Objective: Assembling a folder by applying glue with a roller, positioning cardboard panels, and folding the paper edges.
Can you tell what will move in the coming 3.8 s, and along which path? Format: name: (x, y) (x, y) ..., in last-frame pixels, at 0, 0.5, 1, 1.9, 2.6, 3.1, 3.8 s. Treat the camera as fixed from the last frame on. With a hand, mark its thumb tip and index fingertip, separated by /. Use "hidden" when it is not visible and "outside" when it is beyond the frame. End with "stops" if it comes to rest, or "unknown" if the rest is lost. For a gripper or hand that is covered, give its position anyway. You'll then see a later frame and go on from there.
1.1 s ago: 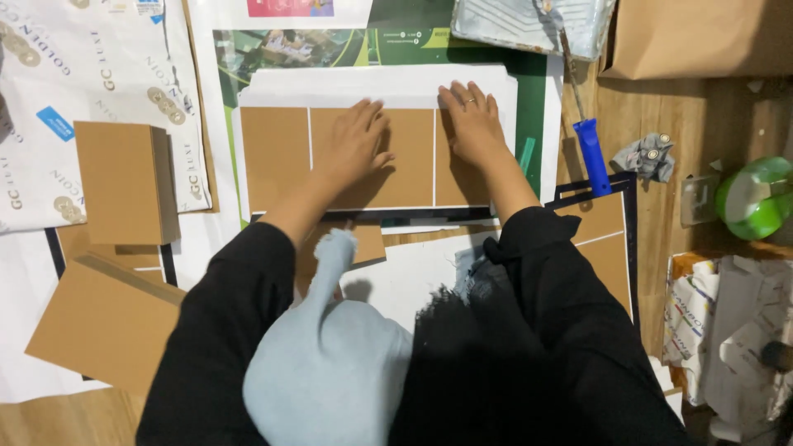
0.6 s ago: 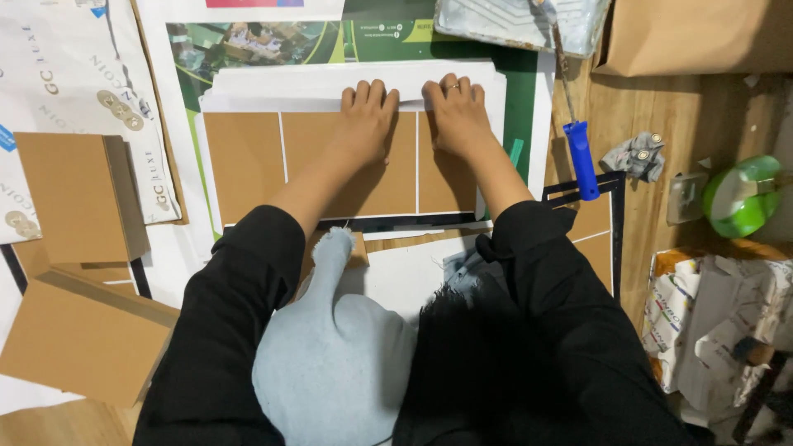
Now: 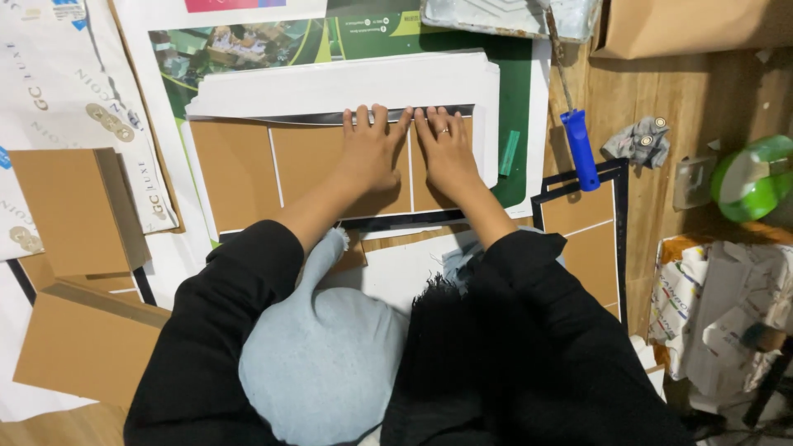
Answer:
small green plastic scraper: (509, 152) (524, 128) (465, 96) (413, 93) (394, 112) (381, 107) (343, 120)
left hand: (391, 176)/(406, 111) (393, 180)/(407, 114) (395, 177)/(402, 121) (319, 186)/(296, 120) (312, 183)/(289, 124) (308, 187)/(293, 118) (310, 185)/(300, 129)
right hand: (437, 157)/(417, 113) (512, 136)/(534, 112) (459, 109)/(463, 110) (409, 109)/(408, 112) (399, 117)/(397, 124) (382, 118)/(382, 119) (347, 124)/(343, 128)

